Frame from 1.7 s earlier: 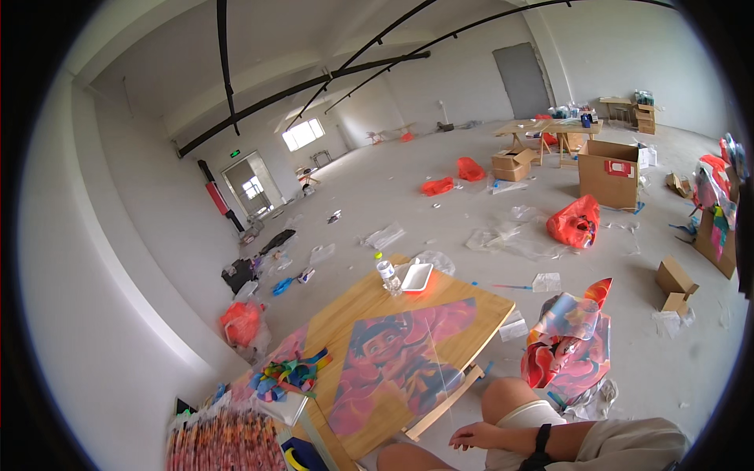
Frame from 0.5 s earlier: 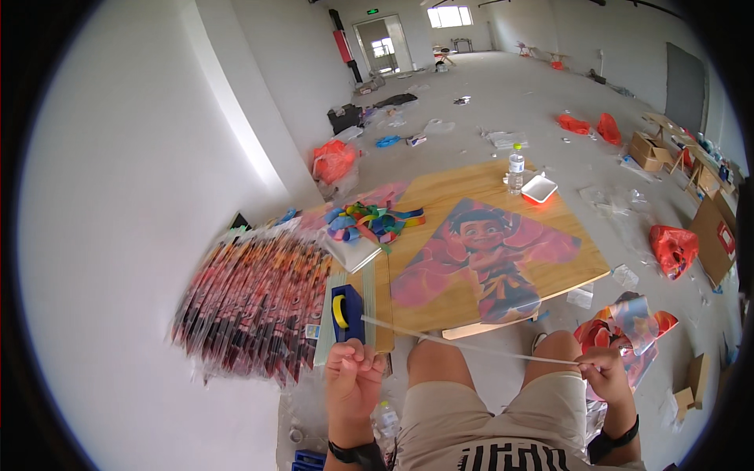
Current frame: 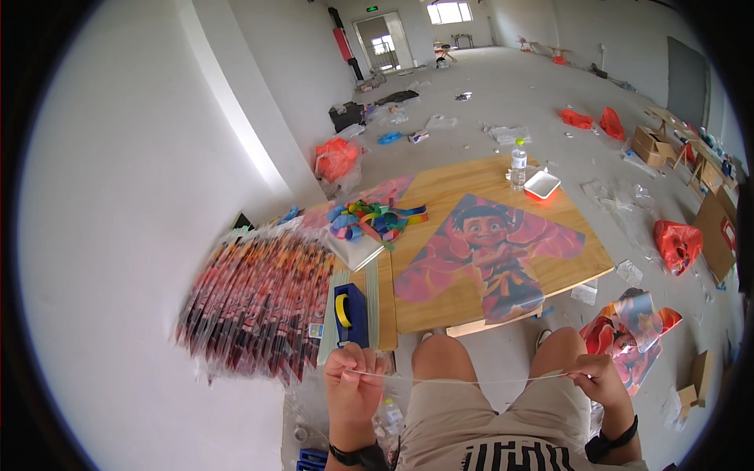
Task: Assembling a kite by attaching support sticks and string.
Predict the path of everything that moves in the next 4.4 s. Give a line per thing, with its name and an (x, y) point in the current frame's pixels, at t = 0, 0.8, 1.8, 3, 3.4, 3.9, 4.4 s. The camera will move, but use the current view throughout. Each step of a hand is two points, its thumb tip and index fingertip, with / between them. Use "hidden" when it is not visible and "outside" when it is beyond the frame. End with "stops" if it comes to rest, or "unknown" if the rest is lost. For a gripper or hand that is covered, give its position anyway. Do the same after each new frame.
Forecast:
thin pale kite support stick: (459, 382) (460, 386) (366, 337) (489, 277) (483, 256) (489, 251) (488, 246)
left hand: (348, 375)/(351, 366) (355, 380)/(352, 368) (351, 332)/(364, 325) (474, 244)/(474, 244) (470, 247)/(472, 238) (474, 246)/(477, 235) (476, 246)/(479, 232)

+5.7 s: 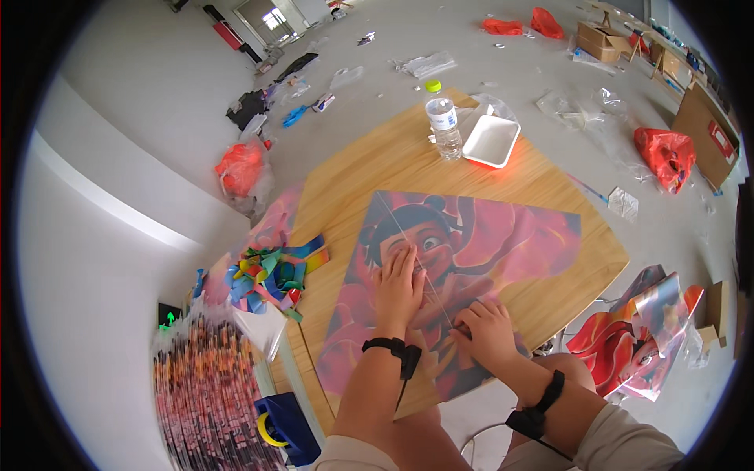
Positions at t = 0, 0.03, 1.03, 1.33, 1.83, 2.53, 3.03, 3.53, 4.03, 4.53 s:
left hand: (422, 273)/(412, 248) (422, 273)/(413, 248) (388, 269)/(373, 252) (330, 351)/(324, 334) (284, 458)/(274, 451) (265, 451)/(287, 447) outside outside outside outside
right hand: (457, 334)/(463, 326) (457, 334)/(463, 326) (458, 335)/(464, 329) (470, 347)/(474, 338) (532, 423)/(532, 412) (535, 424)/(538, 416) (527, 424)/(530, 415) (458, 428)/(463, 419) (305, 439)/(316, 443) (308, 449)/(315, 445)

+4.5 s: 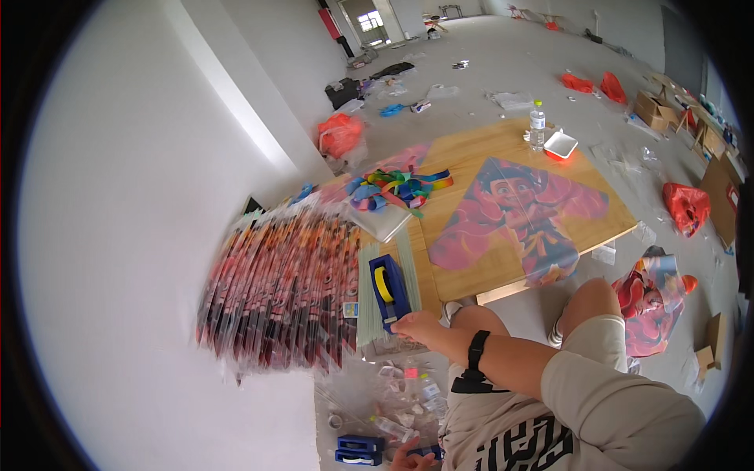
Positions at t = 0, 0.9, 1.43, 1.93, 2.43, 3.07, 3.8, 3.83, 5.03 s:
thin pale kite support stick: (518, 203) (518, 203) (518, 203) (518, 203) (518, 203) (518, 203) (518, 203) (518, 203) (504, 197)
strip of clear adhesive tape: (390, 323) (612, 227) (585, 294) (553, 294) hidden hidden hidden hidden hidden
left hand: (427, 452)/(413, 437) (482, 367)/(474, 353) (585, 298)/(583, 288) (549, 278)/(545, 271) (501, 244)/(492, 236) (498, 196)/(487, 182) (485, 147)/(481, 147) (485, 148)/(480, 148) (477, 165)/(475, 166)
right hand: (390, 327)/(393, 330) (636, 224)/(620, 204) (602, 303)/(587, 291) (578, 315)/(559, 309) (564, 353)/(554, 352) (562, 346)/(562, 334) (547, 283)/(550, 276) (545, 278)/(548, 272) (523, 236)/(526, 238)

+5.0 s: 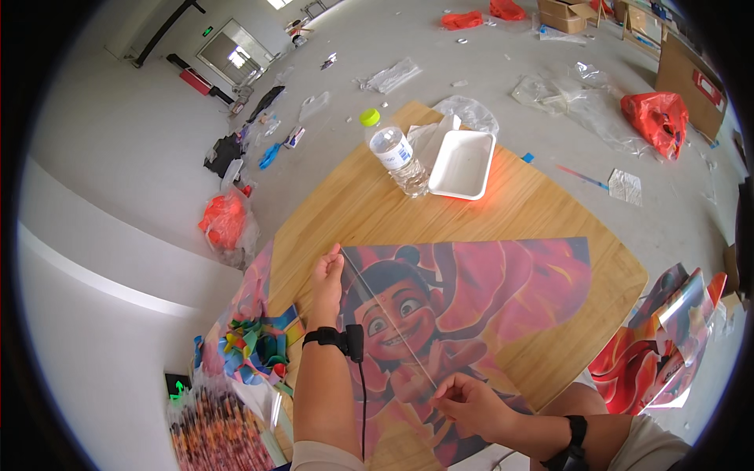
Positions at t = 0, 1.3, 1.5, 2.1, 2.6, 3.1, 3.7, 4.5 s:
left hand: (340, 256)/(341, 255) (337, 242)/(334, 243) (338, 242)/(334, 243) (340, 243)/(336, 244) (324, 246)/(321, 238) (336, 273)/(347, 253) (377, 319)/(371, 289) (432, 411)/(416, 387)
right hand: (434, 402)/(440, 398) (434, 386)/(420, 371) (435, 387)/(418, 369) (438, 385)/(418, 369) (437, 387)/(417, 370) (433, 386)/(418, 377) (434, 376)/(422, 373) (450, 346)/(427, 358)

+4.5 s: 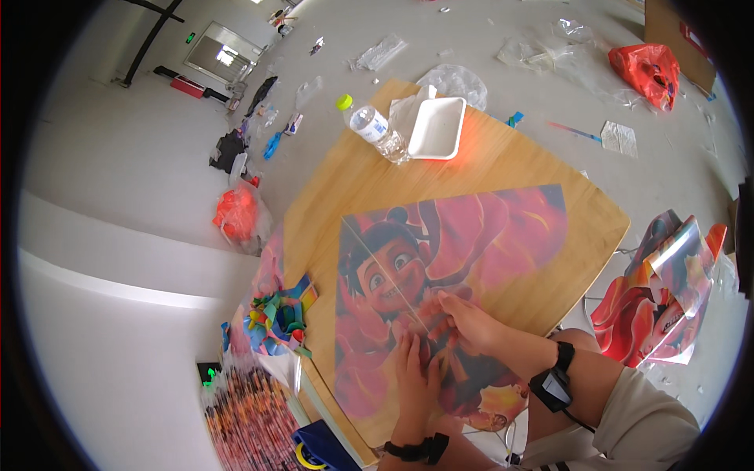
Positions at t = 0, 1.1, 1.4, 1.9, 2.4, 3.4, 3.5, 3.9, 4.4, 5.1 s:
left hand: (433, 359)/(417, 336) (436, 345)/(417, 319) (442, 345)/(427, 320) (442, 337)/(430, 317) (445, 334)/(431, 317) (446, 339)/(433, 323) stops
right hand: (441, 295)/(424, 309) (447, 292)/(427, 307) (452, 286)/(431, 304) (454, 283)/(430, 302) (454, 282)/(430, 299) (449, 293)/(429, 306) (452, 289)/(428, 302) (457, 280)/(424, 293) (439, 300)/(419, 302) (443, 313)/(431, 309)

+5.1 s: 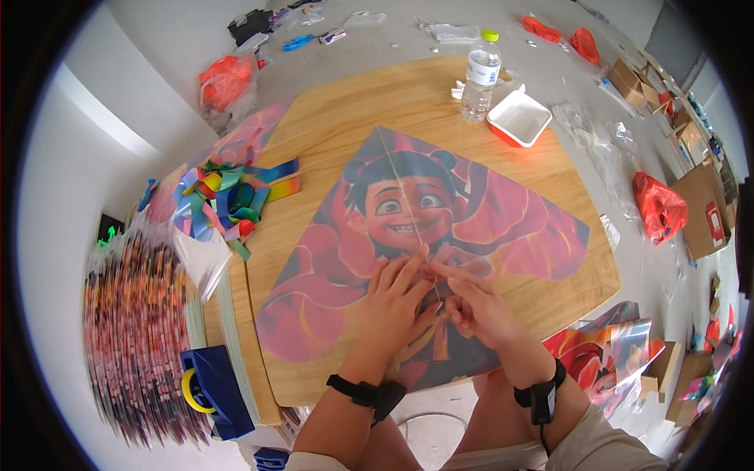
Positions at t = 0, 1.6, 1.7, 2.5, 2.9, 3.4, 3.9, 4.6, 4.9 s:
left hand: (434, 307)/(430, 284) (431, 299)/(429, 264) (429, 298)/(428, 261) (376, 210)/(370, 181) (371, 206)/(376, 204) (378, 198)/(381, 200) (371, 193)/(371, 200) (398, 225)/(389, 192) (398, 231)/(380, 192)
right hand: (456, 277)/(434, 268) (472, 268)/(457, 267) (469, 269)/(455, 265) (410, 312)/(420, 266) stops

